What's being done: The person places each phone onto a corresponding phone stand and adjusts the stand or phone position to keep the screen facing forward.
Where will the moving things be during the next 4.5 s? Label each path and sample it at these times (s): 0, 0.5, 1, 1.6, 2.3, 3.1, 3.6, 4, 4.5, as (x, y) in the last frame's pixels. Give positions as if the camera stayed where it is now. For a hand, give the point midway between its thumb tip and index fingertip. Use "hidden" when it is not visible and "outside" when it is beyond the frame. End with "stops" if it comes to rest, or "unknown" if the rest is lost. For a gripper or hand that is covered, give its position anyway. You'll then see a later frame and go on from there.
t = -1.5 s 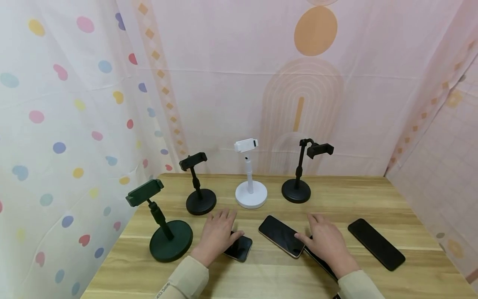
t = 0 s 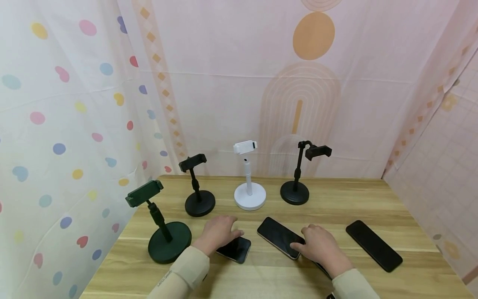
white phone stand: (249, 179) (249, 179) (249, 179) (249, 179) (249, 178) (259, 180) stops
left hand: (228, 226) (230, 219) (232, 208) (234, 181) (238, 169) (248, 170) (250, 170) (241, 152) (243, 147)

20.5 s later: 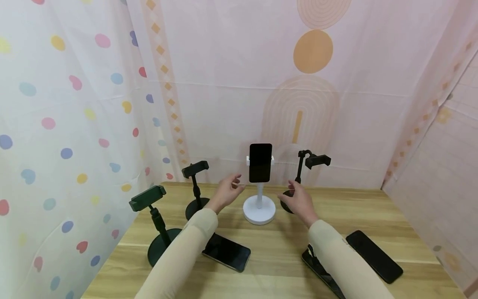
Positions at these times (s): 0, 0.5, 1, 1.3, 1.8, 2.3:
left hand: (232, 180) (230, 198) (224, 222) (226, 223) (228, 223) (230, 225)
right hand: (272, 187) (294, 187) (315, 168) (303, 159) (297, 161) (298, 166)

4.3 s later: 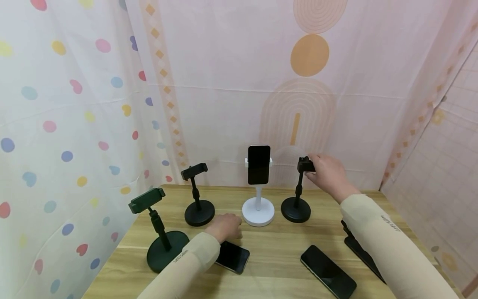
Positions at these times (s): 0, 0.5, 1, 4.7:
all-black smartphone: (366, 258) (366, 258) (366, 258) (356, 245)

